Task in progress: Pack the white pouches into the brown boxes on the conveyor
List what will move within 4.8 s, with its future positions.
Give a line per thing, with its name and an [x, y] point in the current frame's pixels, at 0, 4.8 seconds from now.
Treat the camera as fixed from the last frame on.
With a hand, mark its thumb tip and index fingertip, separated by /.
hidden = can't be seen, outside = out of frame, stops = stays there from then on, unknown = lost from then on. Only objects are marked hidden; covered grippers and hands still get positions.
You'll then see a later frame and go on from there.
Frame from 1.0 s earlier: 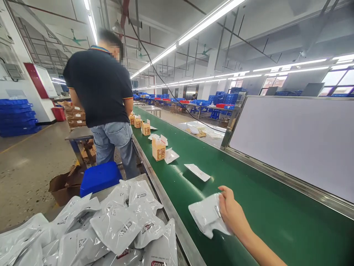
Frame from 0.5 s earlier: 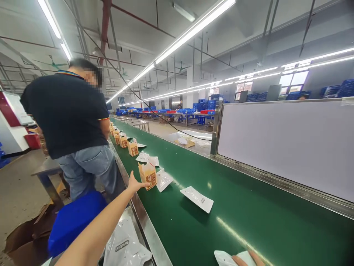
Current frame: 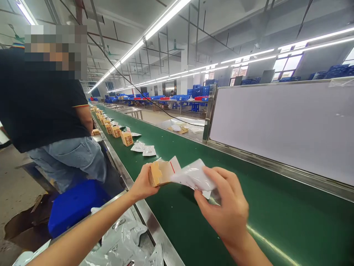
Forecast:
right hand: [207, 184]/[206, 171] [211, 239]/[214, 244]

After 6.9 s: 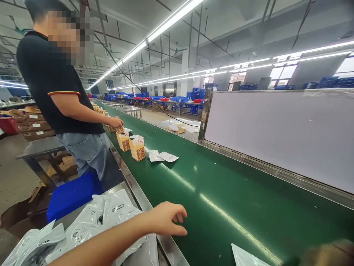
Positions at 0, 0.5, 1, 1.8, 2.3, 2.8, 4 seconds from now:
white pouch: [248, 259] [254, 264] outside [230, 226] outside outside hidden
small brown box: [138, 149] [139, 151] [147, 150] [234, 228] outside outside hidden
small brown box: [124, 141] [124, 141] [124, 141] [124, 141] hidden hidden [179, 182]
white pouch: [155, 156] [155, 156] [155, 156] [155, 156] [155, 156] [155, 156] [198, 185]
left hand: [185, 238]/[187, 222] [141, 160]/[126, 155] [150, 154]/[144, 149] [206, 231]/[224, 212] unknown

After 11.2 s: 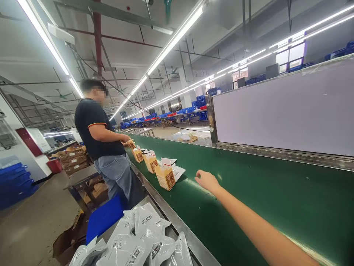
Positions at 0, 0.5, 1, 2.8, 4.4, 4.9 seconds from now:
small brown box: [165, 177] [165, 177] [180, 174] hidden hidden hidden
white pouch: [178, 173] [180, 172] [204, 160] hidden hidden hidden
small brown box: [150, 162] [150, 162] [150, 162] [170, 172] [239, 206] hidden
right hand: [193, 179]/[197, 178] [181, 172]/[184, 169] [208, 166]/[210, 163] [197, 167]/[198, 162] [225, 220]/[215, 198] unknown

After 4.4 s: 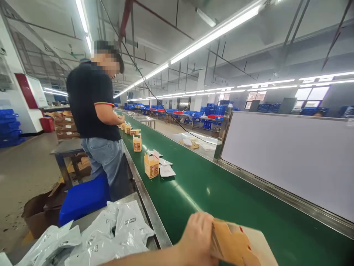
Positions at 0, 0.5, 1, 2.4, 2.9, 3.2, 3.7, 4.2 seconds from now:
small brown box: [152, 165] [152, 165] [152, 165] [215, 218] hidden hidden hidden hidden
small brown box: [137, 143] [137, 143] [137, 143] [137, 143] [137, 143] [137, 143] [137, 143] [163, 161]
white pouch: hidden hidden [180, 175] [180, 175] [180, 175] [180, 175] [180, 175] [190, 182]
left hand: [201, 236]/[203, 210] [198, 238]/[198, 222] [157, 172]/[144, 160] [195, 230]/[196, 200] outside/[196, 249] [153, 183]/[149, 179] [155, 157]/[139, 155] [158, 174]/[158, 163]

